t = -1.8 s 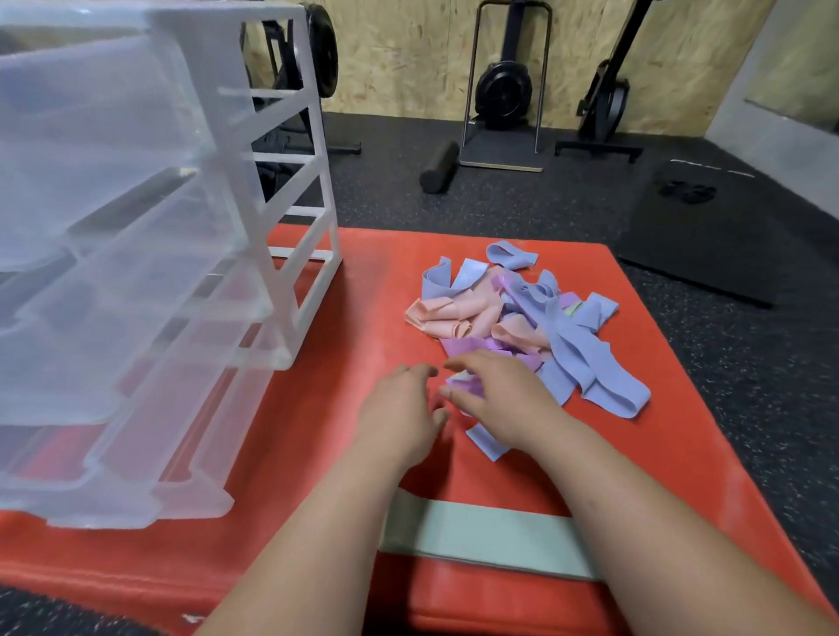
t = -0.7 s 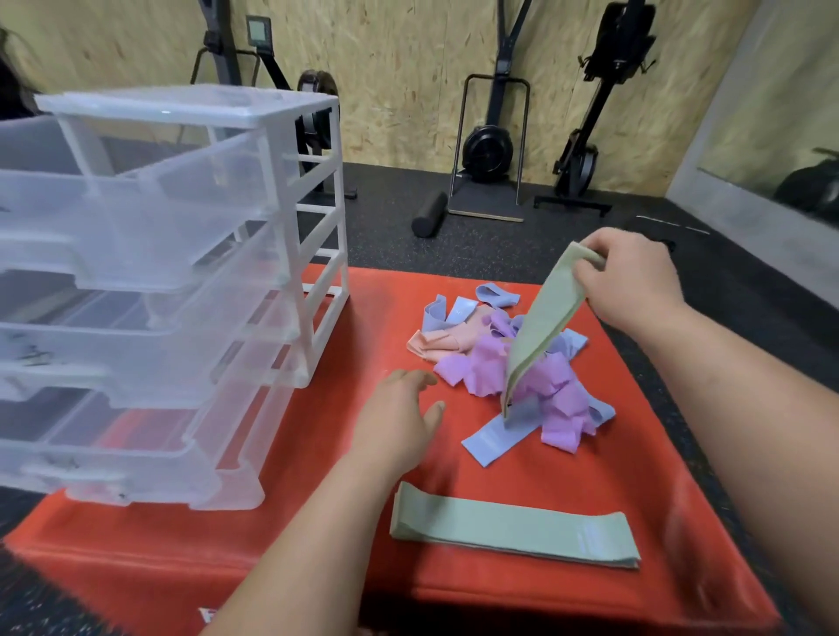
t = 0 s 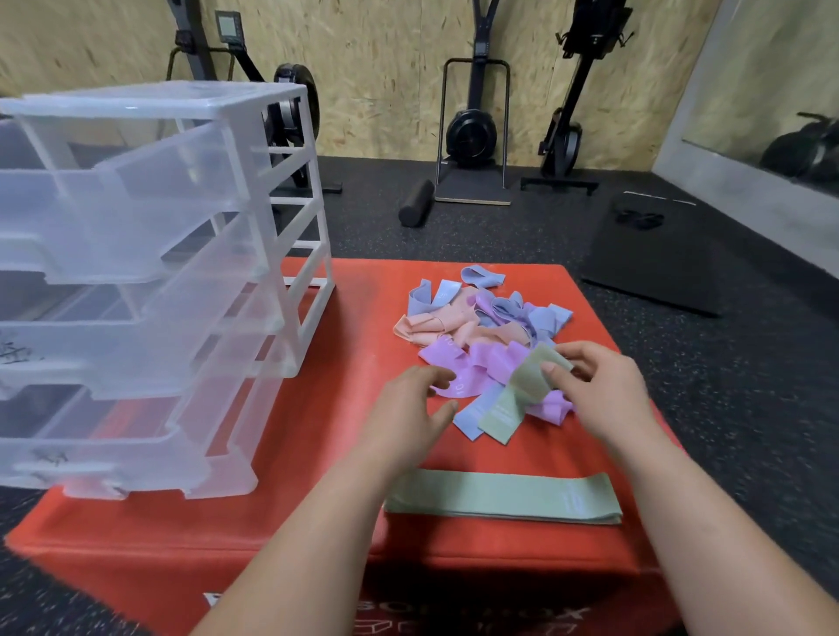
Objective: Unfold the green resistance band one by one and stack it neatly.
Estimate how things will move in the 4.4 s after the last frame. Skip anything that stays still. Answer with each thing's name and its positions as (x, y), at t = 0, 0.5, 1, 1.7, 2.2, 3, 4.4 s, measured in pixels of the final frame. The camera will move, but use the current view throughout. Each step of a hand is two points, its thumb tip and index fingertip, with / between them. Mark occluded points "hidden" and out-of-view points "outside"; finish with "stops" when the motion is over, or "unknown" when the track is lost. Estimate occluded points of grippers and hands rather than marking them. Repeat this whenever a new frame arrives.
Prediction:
green resistance band: (524, 387) (512, 420) (507, 410) (502, 419) (512, 483) (517, 500) (501, 477)
left hand: (453, 403)/(454, 377) (503, 384)/(503, 385) (489, 380)/(488, 381) (395, 379)/(391, 385) (399, 448)/(394, 444) (427, 515)/(433, 450) (467, 423)/(459, 374)
right hand: (548, 371)/(547, 359) (507, 410)/(514, 379) (502, 398)/(499, 390) (572, 430)/(569, 419) (587, 473)/(583, 442) (589, 531)/(568, 468) (520, 381)/(529, 365)

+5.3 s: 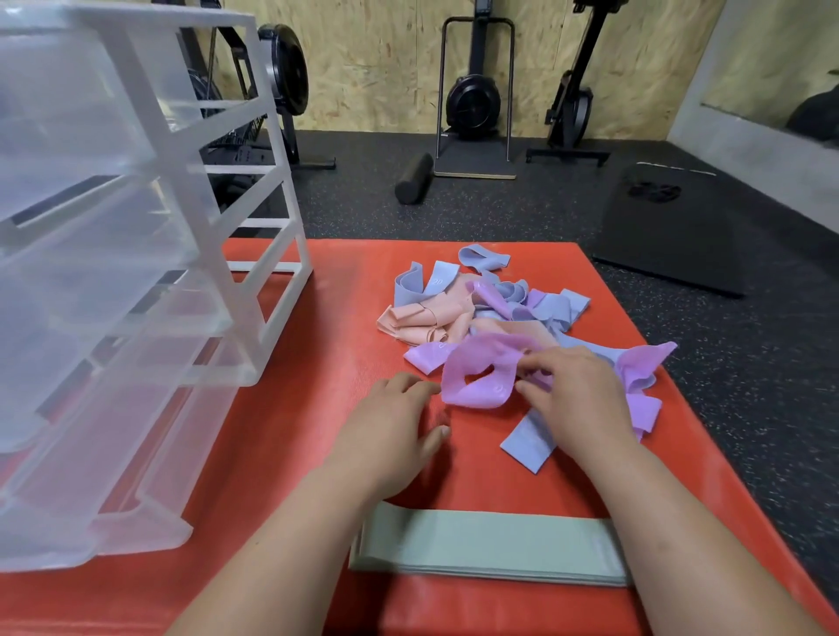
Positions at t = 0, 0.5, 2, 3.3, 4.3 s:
green resistance band: hidden (533, 324) (504, 368) (495, 399) (501, 419)
purple resistance band: (482, 367) (498, 336) (468, 449) stops
left hand: (447, 423)/(440, 381) (449, 395)/(447, 360) (491, 379)/(484, 379) (488, 347)/(488, 348) (356, 393)/(366, 378)
right hand: (523, 387)/(516, 372) (544, 326)/(538, 318) (562, 350)/(548, 341) (497, 405)/(496, 366) (591, 435)/(593, 418)

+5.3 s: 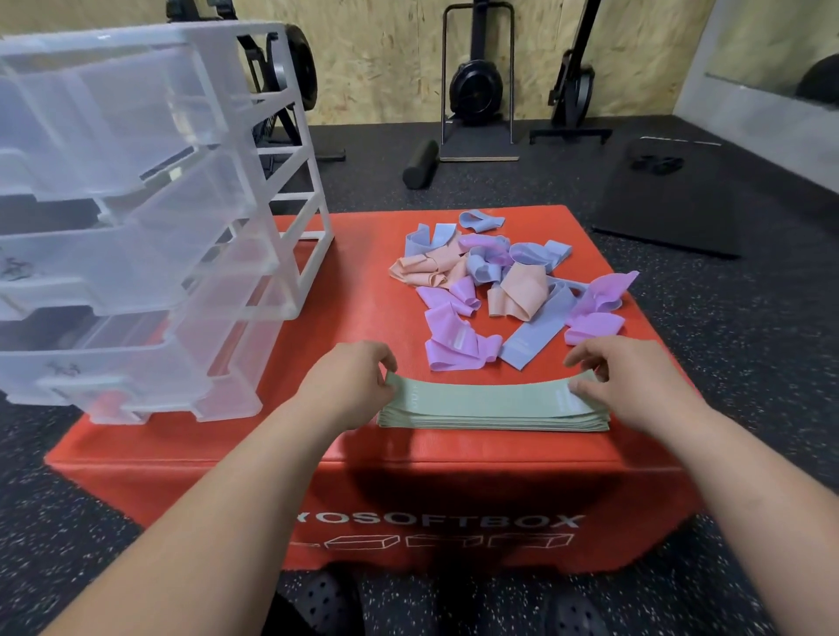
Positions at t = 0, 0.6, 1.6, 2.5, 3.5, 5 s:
stack of green resistance bands: (493, 416) (495, 412) (496, 411) (495, 412) (489, 413) (379, 401)
left hand: (388, 378)/(394, 370) (407, 424)/(417, 374) (426, 422)/(424, 374) (405, 400)/(417, 391) (501, 356)/(512, 361) (335, 380)/(334, 376)
right hand: (574, 387)/(567, 368) (580, 435)/(557, 379) (567, 402)/(573, 371) (579, 408)/(597, 399) (523, 352)/(530, 337) (396, 418)/(387, 369)

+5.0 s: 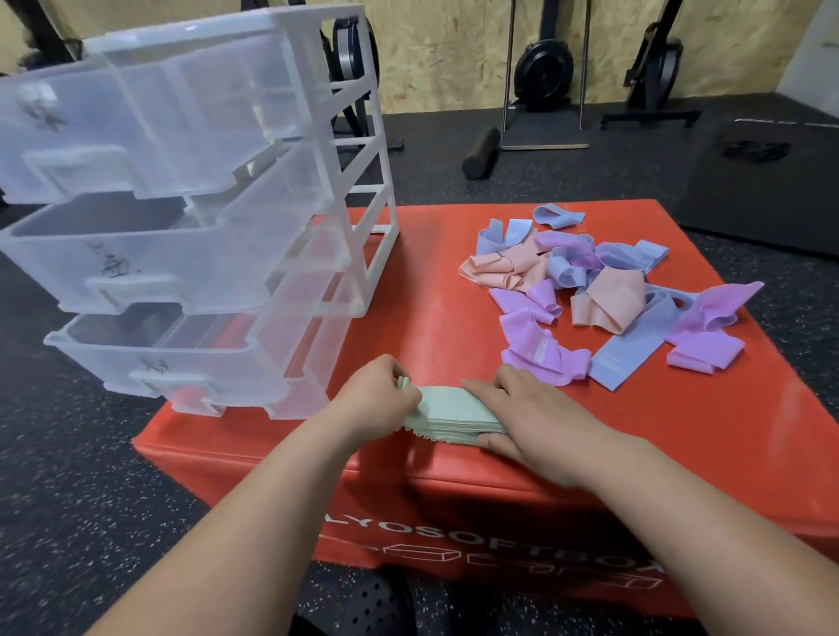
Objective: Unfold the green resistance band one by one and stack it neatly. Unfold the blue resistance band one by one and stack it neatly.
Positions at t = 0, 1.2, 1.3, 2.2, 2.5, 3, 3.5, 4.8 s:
stack of green resistance bands: (454, 413) (485, 421) (482, 420) (418, 285) (404, 276) (411, 290) (407, 292) (406, 307)
left hand: (410, 389)/(408, 383) (475, 440)/(467, 398) (474, 443)/(466, 402) (447, 308)/(417, 294) (419, 300)/(386, 278) (418, 308)/(392, 296) (420, 306)/(383, 293) (573, 367)/(558, 330)
right hand: (475, 436)/(465, 380) (489, 418)/(515, 430) (485, 419)/(508, 428) (426, 280)/(419, 250) (408, 267)/(401, 257) (413, 281)/(415, 273) (414, 271)/(411, 253) (608, 381)/(619, 360)

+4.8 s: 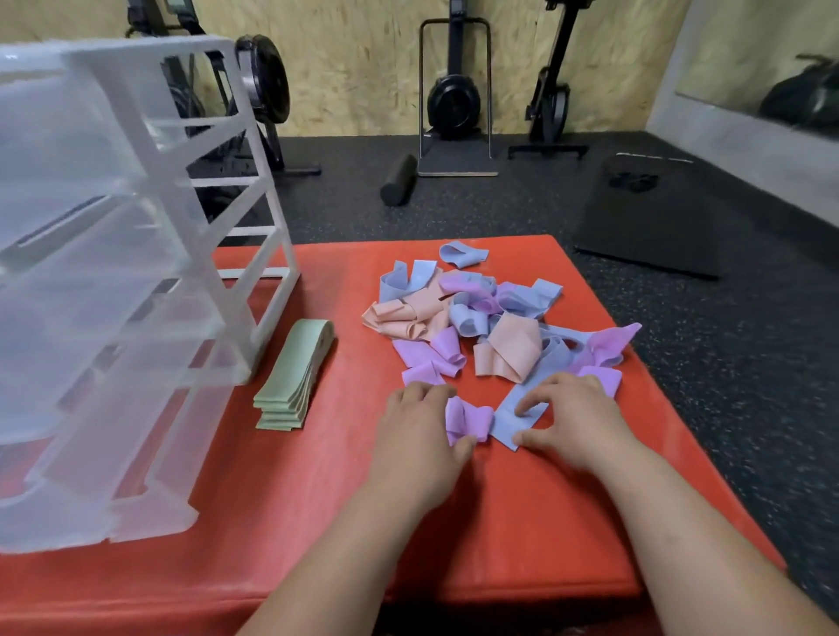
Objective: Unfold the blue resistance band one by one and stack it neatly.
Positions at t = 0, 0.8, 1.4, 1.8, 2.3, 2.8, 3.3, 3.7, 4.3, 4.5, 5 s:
blue resistance band: (530, 393) (477, 365) (470, 393) (465, 371) (530, 359) (509, 443) (486, 496) stops
left hand: (471, 434)/(456, 392) (459, 369)/(453, 348) (429, 371)/(431, 340) (435, 349)/(437, 345) (472, 439)/(461, 433) (393, 458)/(393, 447) (356, 480)/(361, 468) (375, 451)/(366, 430) (418, 394)/(415, 378) (421, 392)/(419, 377) (416, 386)/(418, 375)
right hand: (509, 440)/(519, 414) (486, 365)/(483, 360) (474, 365)/(463, 328) (467, 365)/(462, 349) (586, 304)/(585, 299) (611, 427)/(610, 425) (605, 506)/(619, 508) (569, 441)/(582, 431) (492, 365)/(500, 351) (501, 352)/(507, 344) (589, 318)/(581, 304)

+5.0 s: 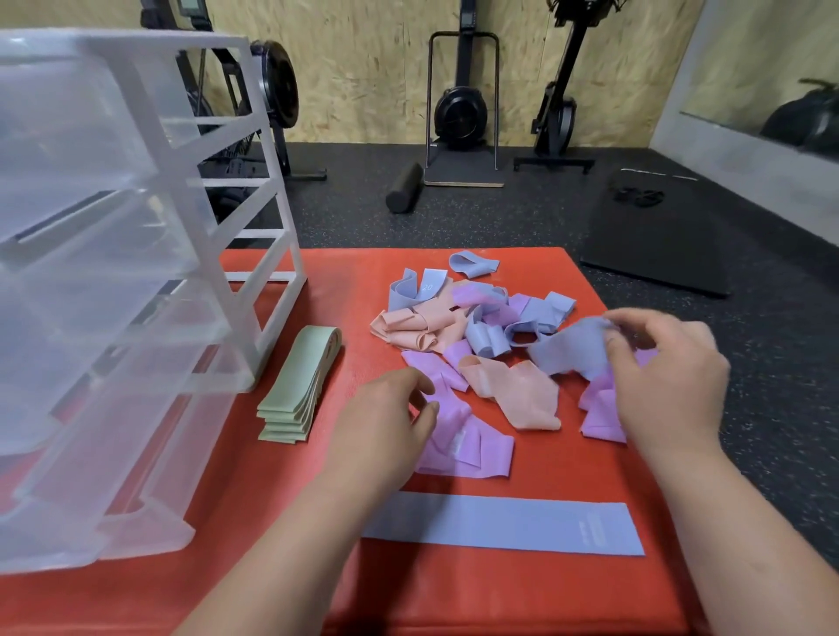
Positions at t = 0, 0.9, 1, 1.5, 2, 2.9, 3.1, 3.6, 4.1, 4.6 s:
blue resistance band: (574, 349) (554, 358) (548, 365) (535, 380) (570, 369) (502, 513) (500, 520) stops
left hand: (430, 402)/(432, 390) (516, 381)/(517, 347) (526, 381)/(529, 339) (515, 408)/(511, 404) (460, 399)/(458, 395) (384, 490)/(386, 473) (375, 501)/(386, 480) (378, 546)/(398, 484) (381, 547)/(400, 490) (437, 458)/(432, 422)
right hand: (616, 335)/(608, 321) (565, 373)/(589, 358) (558, 379)/(577, 354) (568, 362)/(566, 351) (698, 337)/(695, 333) (639, 523)/(623, 497) (630, 530)/(618, 507) (627, 569)/(597, 509) (630, 564)/(605, 516) (584, 445)/(580, 410)

